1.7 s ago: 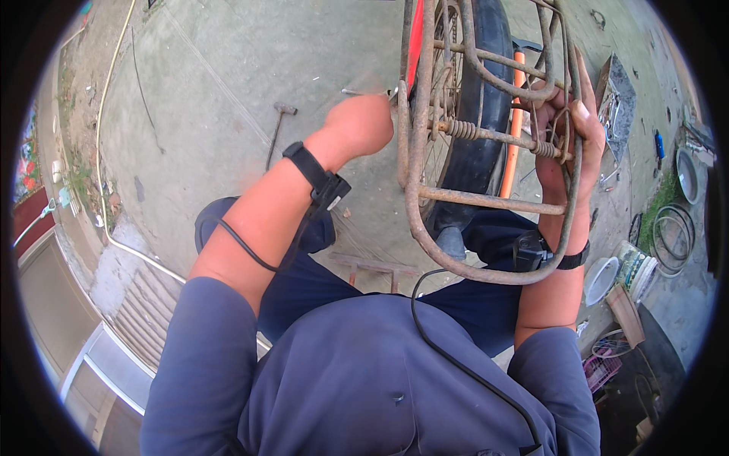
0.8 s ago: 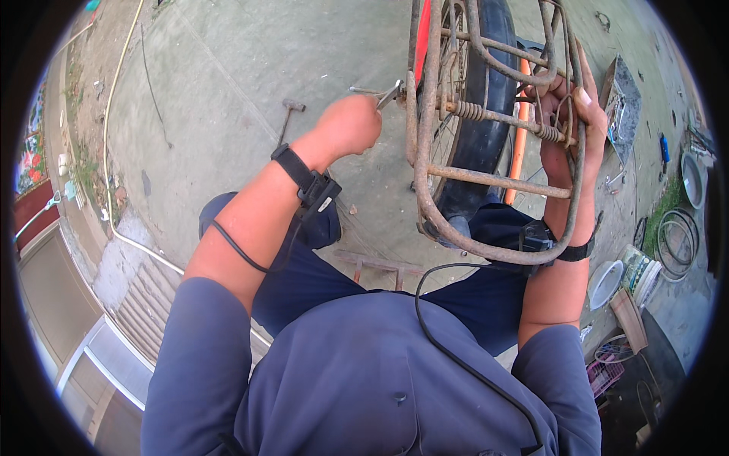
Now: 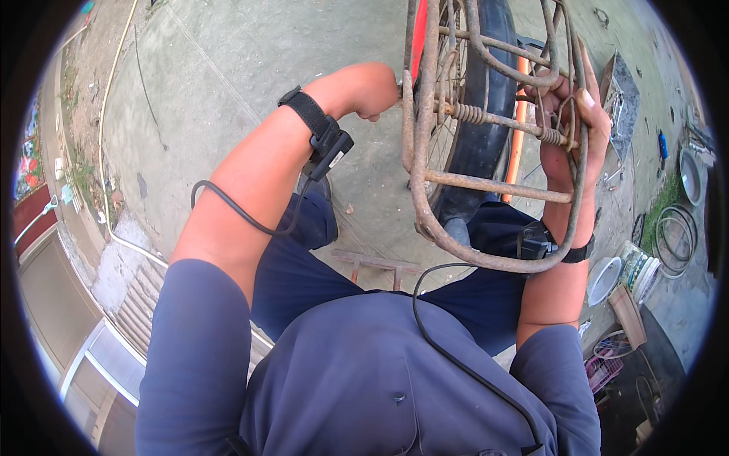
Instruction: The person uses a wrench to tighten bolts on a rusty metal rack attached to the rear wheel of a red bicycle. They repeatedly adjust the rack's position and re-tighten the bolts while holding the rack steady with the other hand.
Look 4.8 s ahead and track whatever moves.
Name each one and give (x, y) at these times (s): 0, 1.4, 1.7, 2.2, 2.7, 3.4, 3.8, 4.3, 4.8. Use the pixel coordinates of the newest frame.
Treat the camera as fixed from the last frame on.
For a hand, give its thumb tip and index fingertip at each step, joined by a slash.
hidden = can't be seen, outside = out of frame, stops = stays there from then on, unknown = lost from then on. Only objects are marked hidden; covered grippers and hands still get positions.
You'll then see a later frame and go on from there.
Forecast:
silver open-end wrench: (399, 89) (392, 95) (399, 87) (387, 103) (376, 118) hidden hidden (387, 123) hidden
red bicycle with rusty rear rack: (501, 121) (501, 117) (501, 117) (492, 124) (489, 116) (489, 119) (487, 120) (485, 125) (487, 117)
left hand: (370, 108)/(375, 110) (376, 134)/(373, 137) (381, 117)/(380, 121) (392, 148)/(385, 128) (373, 149)/(370, 133) (381, 127)/(378, 126) (414, 111)/(402, 105) (383, 150)/(379, 138) (373, 157)/(367, 142)
right hand: (585, 88)/(560, 42) (585, 88)/(563, 40) (584, 90)/(562, 41) (582, 95)/(558, 45) (581, 88)/(557, 38) (591, 90)/(555, 25) (585, 89)/(553, 25) (596, 99)/(554, 24) (589, 92)/(554, 27)

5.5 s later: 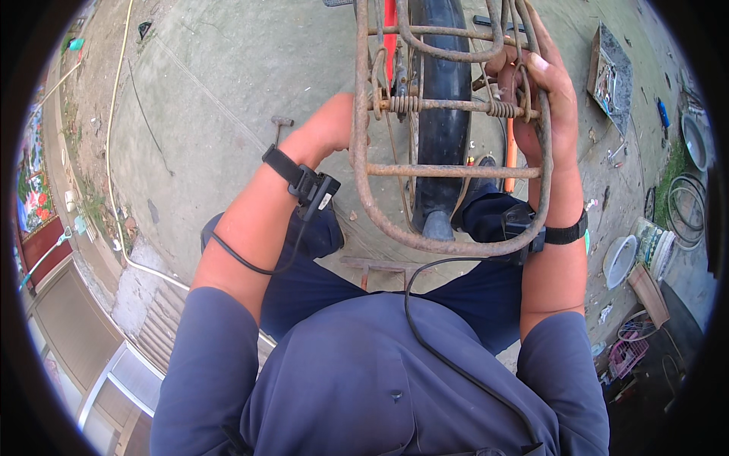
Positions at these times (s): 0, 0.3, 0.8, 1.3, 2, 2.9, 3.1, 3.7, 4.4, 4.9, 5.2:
silver open-end wrench: hidden hidden (373, 131) hidden hidden hidden (364, 119) hidden hidden hidden hidden
left hand: (369, 128)/(369, 123) (371, 118)/(373, 117) (375, 159)/(374, 158) (366, 150)/(363, 142) (366, 126)/(372, 119) (367, 160)/(366, 156) (366, 146)/(364, 149) (368, 133)/(369, 132) (360, 153)/(358, 147) (367, 136)/(367, 136) (370, 124)/(371, 121)
right hand: (543, 55)/(509, 2) (541, 55)/outside (540, 54)/outside (543, 53)/outside (543, 54)/outside (542, 50)/outside (547, 53)/outside (542, 51)/outside (541, 50)/outside (541, 55)/outside (548, 46)/outside

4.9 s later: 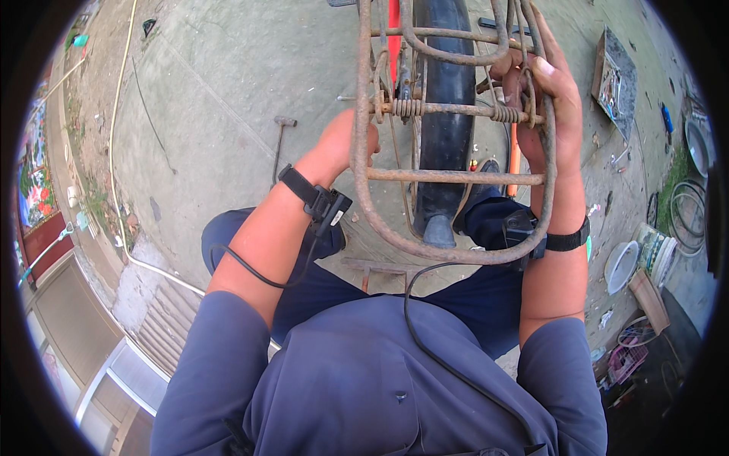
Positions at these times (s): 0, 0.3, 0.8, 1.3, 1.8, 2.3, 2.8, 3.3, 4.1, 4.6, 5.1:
left hand: (371, 138)/(371, 138) (374, 126)/(375, 123) (381, 153)/(378, 153) (371, 146)/(369, 142) (376, 126)/(377, 128) (380, 156)/(378, 148) (367, 151)/(365, 144) (366, 129)/(367, 131) (375, 155)/(372, 151) (372, 145)/(369, 143) (375, 126)/(378, 125)
right hand: (549, 62)/(509, 0) (556, 53)/outside (564, 65)/(519, 7) (545, 60)/(510, 3) (547, 59)/(511, 2) (541, 47)/outside (551, 61)/(512, 1) (549, 59)/outside (540, 60)/(504, 1) (548, 55)/(511, 1) (555, 62)/(508, 3)

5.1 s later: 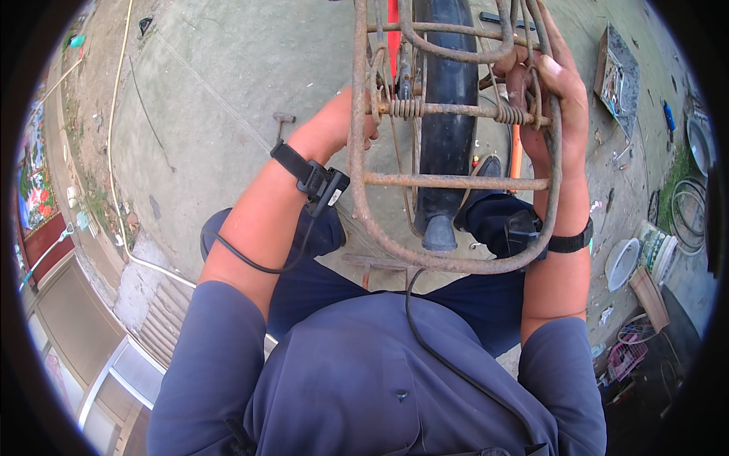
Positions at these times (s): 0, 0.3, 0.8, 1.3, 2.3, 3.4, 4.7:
left hand: (375, 123)/(378, 121) (376, 129)/(377, 129) (377, 148)/(369, 147) (377, 137)/(373, 139) (385, 143)/(382, 147) (372, 112)/(371, 115) (372, 137)/(378, 138)
right hand: (564, 62)/outside (547, 44)/outside (553, 59)/outside (566, 59)/outside (547, 50)/outside (556, 56)/outside (556, 54)/outside

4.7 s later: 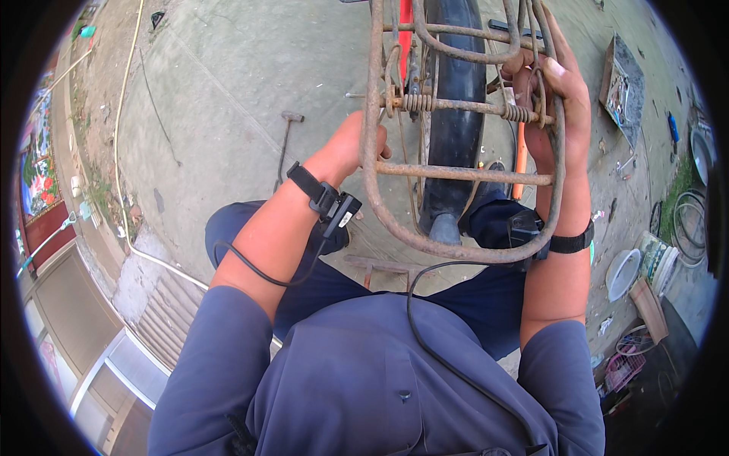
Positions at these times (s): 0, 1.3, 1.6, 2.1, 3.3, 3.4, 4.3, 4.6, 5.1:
red bicycle with rusty rear rack: (465, 106) (470, 103) (468, 105) (467, 108) (466, 105) (465, 105) (473, 122) (470, 126) (465, 105)
left hand: (380, 139)/(386, 140) (386, 152)/(384, 142) (385, 132)/(388, 120) (390, 113)/(398, 109) (383, 147)/(386, 142) (384, 140)/(387, 135) (399, 131)/(403, 131) (400, 143)/(396, 150) (378, 136)/(380, 131)
right hand: (561, 60)/outside (560, 63)/(527, 5) (563, 61)/(525, 2) (566, 62)/(528, 0) (562, 59)/(527, 1) (566, 61)/outside (562, 72)/(536, 26) (564, 66)/(539, 21) (565, 64)/(524, 4)

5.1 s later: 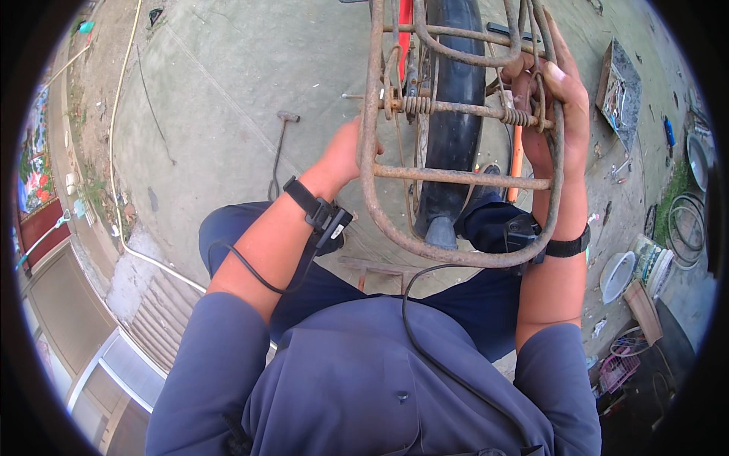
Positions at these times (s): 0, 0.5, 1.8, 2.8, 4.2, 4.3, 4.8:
silver open-end wrench: hidden hidden (306, 0) (282, 18) (385, 105) (386, 104) (386, 90)
red bicycle with rusty rear rack: (465, 108) (459, 117) (447, 55) (438, 51) (493, 110) (494, 112) (480, 117)
left hand: (374, 138)/(377, 133) (384, 112)/(385, 114) (329, 35)/(348, 36) (319, 44)/(335, 40) (390, 136)/(391, 126) (385, 132)/(388, 128) (377, 120)/(380, 133)
right hand: (566, 70)/(526, 9) (548, 70)/(529, 19) (516, 60)/(514, 15) (513, 66)/(503, 17) (568, 78)/(548, 34) (570, 80)/(548, 33) (564, 84)/(539, 34)

